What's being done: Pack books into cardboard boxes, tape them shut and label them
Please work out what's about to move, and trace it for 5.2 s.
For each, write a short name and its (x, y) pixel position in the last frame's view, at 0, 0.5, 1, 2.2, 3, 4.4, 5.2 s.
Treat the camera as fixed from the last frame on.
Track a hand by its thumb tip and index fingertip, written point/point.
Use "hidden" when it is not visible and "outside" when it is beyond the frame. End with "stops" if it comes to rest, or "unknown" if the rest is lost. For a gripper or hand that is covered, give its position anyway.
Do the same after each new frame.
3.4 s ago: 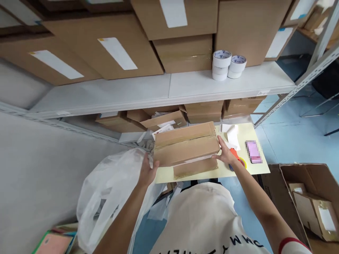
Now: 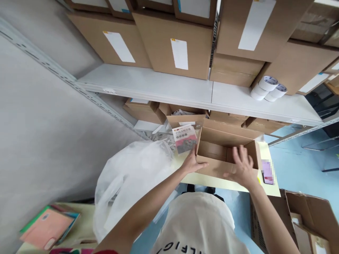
white, pink and grey book: (184, 138) (181, 137) hidden (229, 153) (221, 150) hidden hidden
left hand: (207, 164)/(199, 144) (184, 149)/(175, 146) unknown
right hand: (224, 172)/(231, 148) (204, 169)/(197, 152) (203, 169)/(196, 154) (276, 173)/(272, 167) unknown

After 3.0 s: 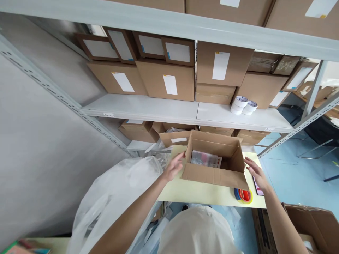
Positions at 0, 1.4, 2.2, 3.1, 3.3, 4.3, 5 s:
brown cardboard box with white labels: (215, 159) (213, 160) (210, 161) (207, 151) (214, 166) (213, 172) (215, 174)
blue and orange tape dispenser: (243, 195) (243, 195) (243, 195) (243, 183) (261, 166) (227, 165) (231, 169)
left hand: (181, 163)/(187, 152) (189, 153)/(189, 144) (209, 169)/(207, 150) (211, 162)/(204, 144) (208, 183)/(210, 158) (211, 156)/(210, 158) (189, 162)/(185, 155)

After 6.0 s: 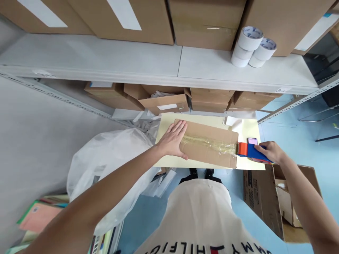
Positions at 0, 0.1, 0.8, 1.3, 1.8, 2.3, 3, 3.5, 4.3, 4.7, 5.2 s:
brown cardboard box with white labels: (206, 143) (204, 142) (184, 139) (181, 139) (179, 140) (184, 147) (188, 138) (206, 137) (211, 144) (206, 144) (200, 139)
blue and orange tape dispenser: (254, 152) (251, 150) (229, 142) (235, 147) (233, 154) (233, 154) (235, 156) (235, 161) (222, 177) (213, 175) (210, 173)
left hand: (187, 158)/(186, 124) (186, 157)/(183, 124) (216, 159)/(216, 138) (212, 149)/(210, 129) (135, 141)/(152, 132) (164, 125)/(162, 124) (211, 146)/(214, 138) (239, 148)/(237, 145) (214, 145)/(211, 145) (210, 144)/(209, 140) (202, 152)/(201, 146)
right hand: (255, 144)/(263, 154) (250, 143)/(257, 152) (230, 136)/(237, 140) (236, 152)/(237, 151) (209, 161)/(218, 138) (212, 124)/(216, 122) (229, 162)/(234, 158) (241, 167)/(238, 166) (227, 170)/(222, 182) (219, 169)/(214, 181) (215, 165)/(209, 173)

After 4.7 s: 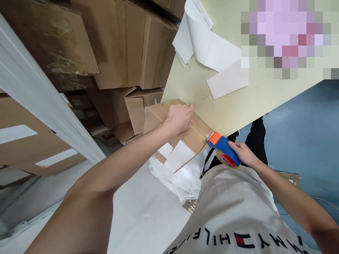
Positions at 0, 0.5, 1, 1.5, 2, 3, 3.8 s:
brown cardboard box with white labels: (176, 136) (170, 133) (146, 132) (140, 147) (148, 147) (141, 162) (140, 165)
blue and orange tape dispenser: (225, 150) (223, 146) (192, 81) (203, 94) (228, 155) (234, 143) (186, 87)
left hand: (191, 120)/(190, 112) (189, 141)/(191, 125) (141, 92)/(132, 81) (170, 108)/(156, 83) (166, 107)/(156, 88) (181, 124)/(158, 97) (178, 127)/(155, 101)
right hand: (226, 141)/(233, 154) (223, 135)/(222, 147) (177, 64)/(181, 78) (201, 111)/(194, 91) (225, 168)/(230, 147) (234, 156)/(225, 133) (180, 98)/(170, 85)

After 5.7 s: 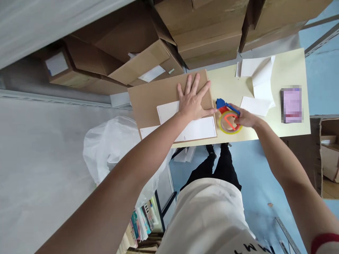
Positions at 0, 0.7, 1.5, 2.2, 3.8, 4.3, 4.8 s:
brown cardboard box with white labels: (173, 109) (169, 115) (160, 118) (48, 217) (177, 113) (173, 123) (183, 113)
blue and orange tape dispenser: (228, 116) (223, 141) (196, 175) hidden hidden hidden hidden
right hand: (235, 128)/(227, 110) (231, 148)/(221, 137) (203, 182)/(196, 162) unknown

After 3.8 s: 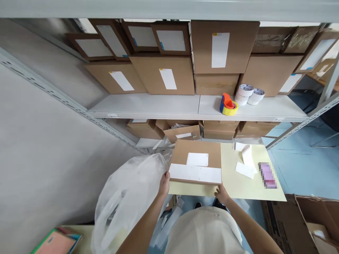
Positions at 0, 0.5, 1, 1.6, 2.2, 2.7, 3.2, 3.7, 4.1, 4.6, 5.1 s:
brown cardboard box with white labels: (196, 163) (198, 166) (206, 161) (200, 152) (195, 153) stops
white adhesive label: (245, 170) (245, 170) (245, 170) (245, 170) (245, 170) (244, 169) (248, 163) (253, 160) (260, 158) (256, 155) (243, 149)
left hand: (169, 171)/(169, 170) (170, 173)/(172, 166) (182, 158)/(179, 151) (189, 156)/(187, 148) (239, 175)/(238, 168) (237, 168)/(237, 169) (243, 163)/(243, 162) (247, 159)/(246, 154) (255, 156)/(256, 154) (252, 150)/(251, 141) (242, 142)/(241, 147)
right hand: (217, 193)/(213, 177) (223, 181)/(223, 181) (233, 164)/(234, 163) (228, 153)/(226, 147) (245, 179)/(243, 166) (247, 174)/(245, 169) (252, 166)/(249, 168) (258, 158)/(255, 160) (268, 150)/(260, 150) (255, 153)/(253, 157) (254, 150)/(250, 151)

